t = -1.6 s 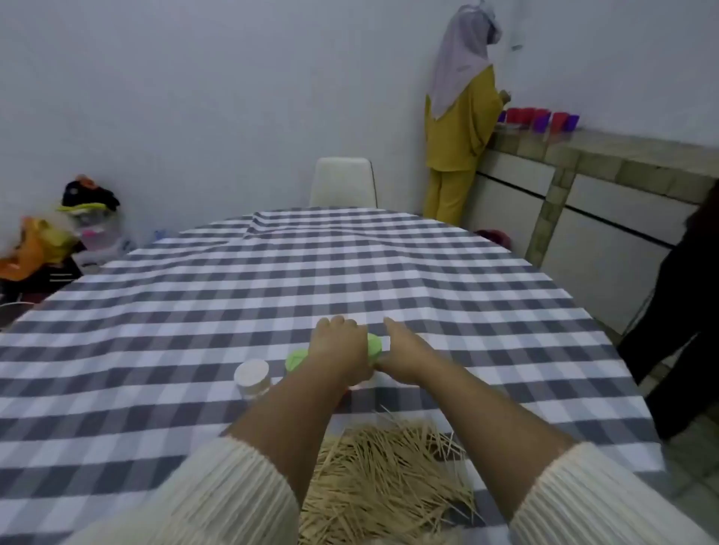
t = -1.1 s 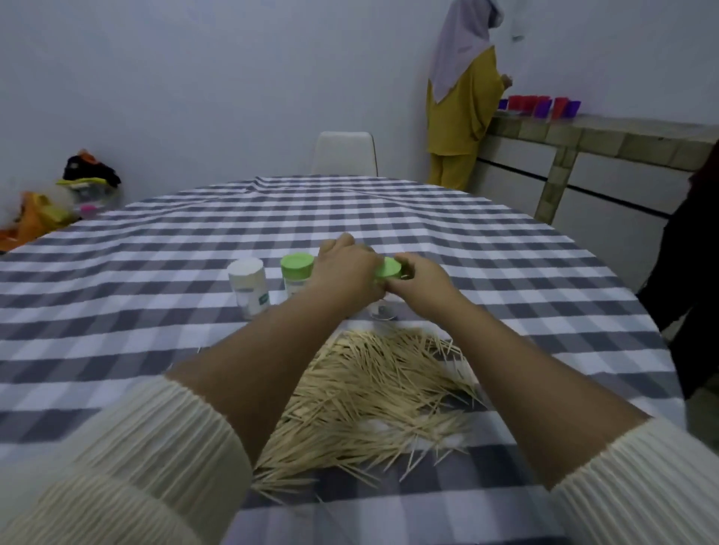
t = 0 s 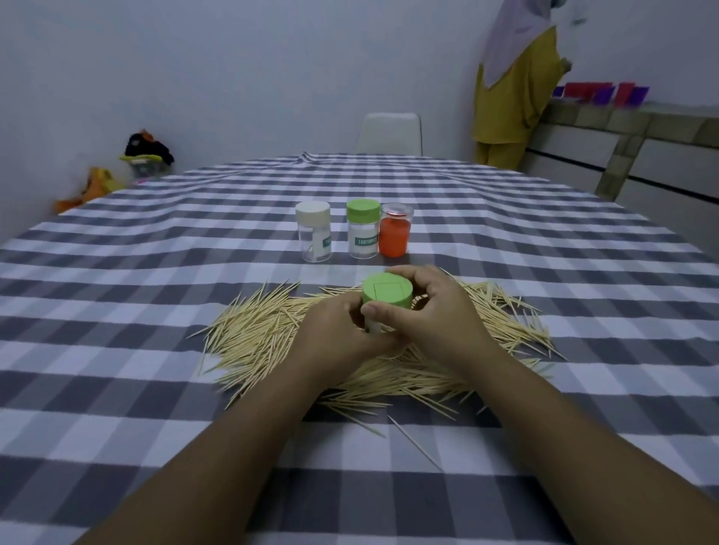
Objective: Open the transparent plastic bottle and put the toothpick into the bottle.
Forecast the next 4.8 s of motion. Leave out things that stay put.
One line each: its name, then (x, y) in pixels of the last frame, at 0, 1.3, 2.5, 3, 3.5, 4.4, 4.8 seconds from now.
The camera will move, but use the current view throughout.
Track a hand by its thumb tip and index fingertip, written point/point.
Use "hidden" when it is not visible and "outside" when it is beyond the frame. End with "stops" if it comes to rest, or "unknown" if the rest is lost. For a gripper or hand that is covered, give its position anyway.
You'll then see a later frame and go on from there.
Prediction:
transparent plastic bottle: (377, 323) (378, 328) (388, 315) (357, 298) (358, 308) (358, 308) (357, 299)
green bottle lid: (386, 290) (390, 292) (552, 294) (558, 306) stops
bunch of toothpicks: hidden hidden hidden hidden hidden (422, 271) (395, 231)
left hand: (406, 339)/(386, 327) (403, 339)/(396, 300) (421, 339)/(402, 298) (383, 320)/(359, 281) (342, 316)/(333, 283) (320, 319)/(331, 311) (373, 318)/(350, 273)
right hand: (362, 307)/(381, 269) (361, 316)/(376, 250) (546, 294)/(555, 294) (435, 294)/(437, 275) (406, 329)/(413, 337) (424, 276)/(417, 284) (393, 221)/(380, 218)

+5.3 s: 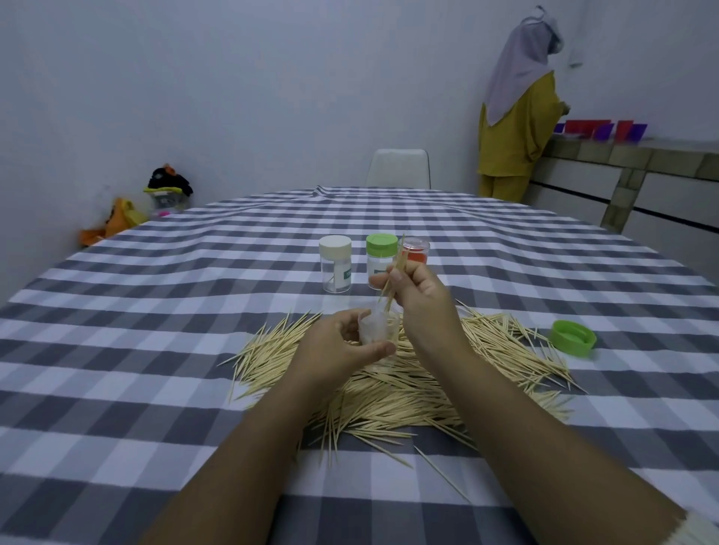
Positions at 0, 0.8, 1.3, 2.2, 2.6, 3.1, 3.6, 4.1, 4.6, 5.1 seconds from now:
bunch of toothpicks: hidden hidden hidden hidden (438, 313) (423, 260) (390, 293) (381, 327) hidden hidden
left hand: (396, 346)/(374, 307) (394, 348)/(372, 306) (398, 346)/(374, 293) (396, 344)/(374, 295) (396, 343)/(374, 295) (399, 347)/(377, 296) (397, 347)/(378, 298) (396, 345)/(378, 298) (395, 344)/(377, 298) (394, 342)/(373, 294)
right hand: (394, 269)/(378, 270) (416, 363)/(416, 331) (408, 352)/(410, 345) (443, 346)/(434, 349) (433, 300)/(425, 308) (430, 242)/(420, 239) (394, 280)/(384, 279) (401, 281)/(385, 285) (421, 353)/(413, 340) (426, 343)/(421, 334)

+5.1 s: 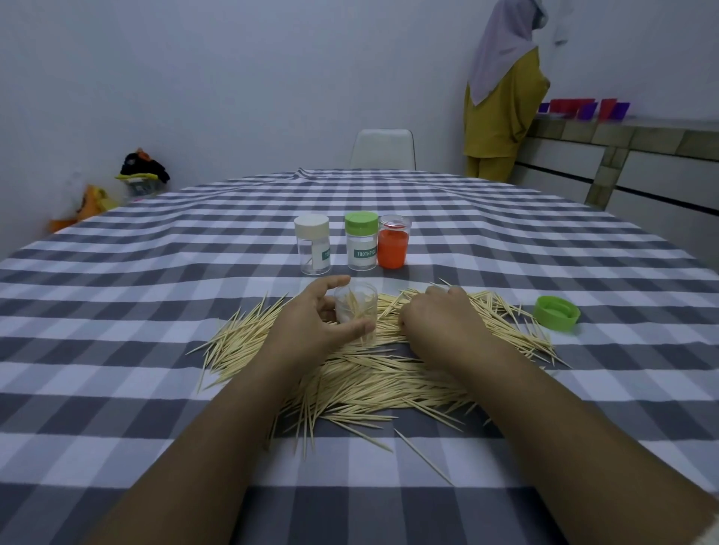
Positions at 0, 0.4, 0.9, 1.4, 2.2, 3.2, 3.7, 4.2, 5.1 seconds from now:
transparent plastic bottle: (356, 309) (353, 310) (364, 315) (370, 315) (364, 313) stops
bunch of toothpicks: hidden hidden (412, 277) (391, 269) hidden hidden hidden hidden hidden
bunch of toothpicks: hidden hidden hidden hidden hidden (411, 274) (417, 249) hidden hidden
left hand: (374, 323)/(351, 274) (373, 320)/(347, 272) (385, 330)/(362, 279) (388, 331)/(367, 280) (384, 326)/(362, 278) stops
right hand: (408, 324)/(404, 314) (417, 319)/(412, 309) (414, 255)/(399, 262) (398, 254)/(383, 253) (414, 306)/(404, 293) (417, 282)/(409, 293) (418, 242)/(405, 239) (380, 269)/(374, 258) (436, 318)/(427, 314)

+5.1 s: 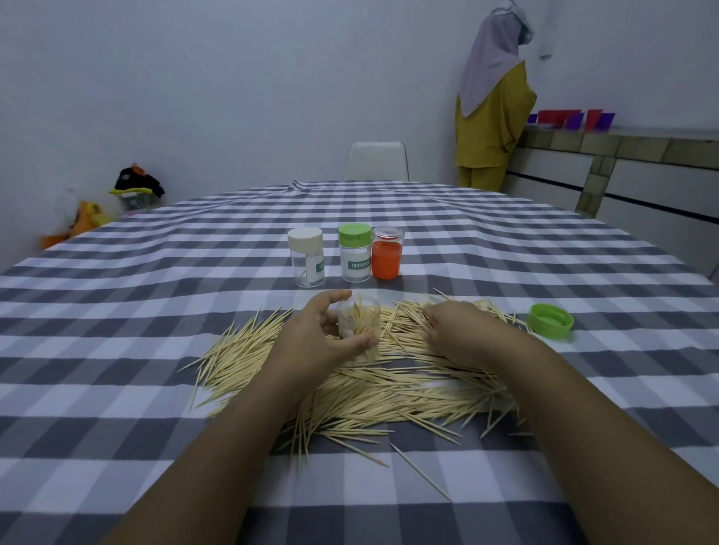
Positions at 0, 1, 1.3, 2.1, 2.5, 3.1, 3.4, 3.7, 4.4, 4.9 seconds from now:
bunch of toothpicks: hidden hidden hidden (414, 257) (379, 298) hidden hidden hidden hidden hidden
bunch of toothpicks: hidden hidden hidden hidden hidden hidden hidden hidden (420, 282) (416, 258)
right hand: (432, 329)/(423, 325) (443, 330)/(435, 322) (450, 318)/(440, 320) (405, 253)/(393, 252) (380, 274)/(365, 273) (410, 335)/(406, 311) (419, 348)/(423, 334) (430, 329)/(430, 340) (410, 275)/(401, 282) (411, 249)/(392, 255)

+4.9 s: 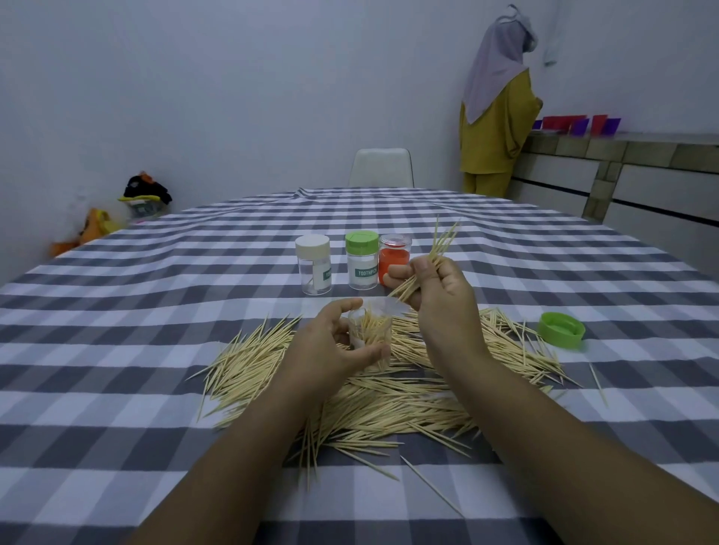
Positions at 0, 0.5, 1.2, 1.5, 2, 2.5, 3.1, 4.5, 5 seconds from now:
bunch of toothpicks: (425, 265) (374, 319) hidden hidden hidden hidden hidden hidden hidden
right hand: (419, 256)/(400, 263) (381, 277)/(371, 280) (399, 352)/(403, 312) (402, 347)/(408, 346) (434, 333)/(419, 331) (420, 272)/(406, 282) (423, 260)/(406, 261) (455, 333)/(454, 334) (475, 342)/(479, 350)

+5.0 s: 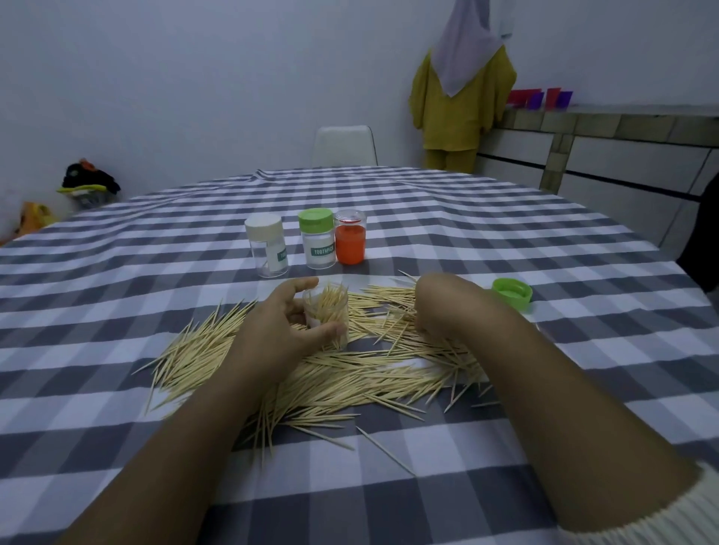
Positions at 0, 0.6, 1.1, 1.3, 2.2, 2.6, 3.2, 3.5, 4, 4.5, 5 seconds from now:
bunch of toothpicks: hidden (397, 274) (383, 244) (369, 247) hidden hidden hidden hidden hidden hidden hidden
bunch of toothpicks: hidden hidden hidden hidden hidden hidden hidden (386, 277) (374, 250) (338, 290) hidden
right hand: (430, 312)/(433, 319) (389, 272)/(384, 278) (380, 234)/(364, 242) (364, 244)/(347, 247) (358, 247)/(338, 255) (416, 324)/(421, 313) (420, 307)/(424, 317) (394, 288)/(394, 301) (370, 240)/(356, 242) (350, 251)/(338, 242) (335, 263)/(317, 260)

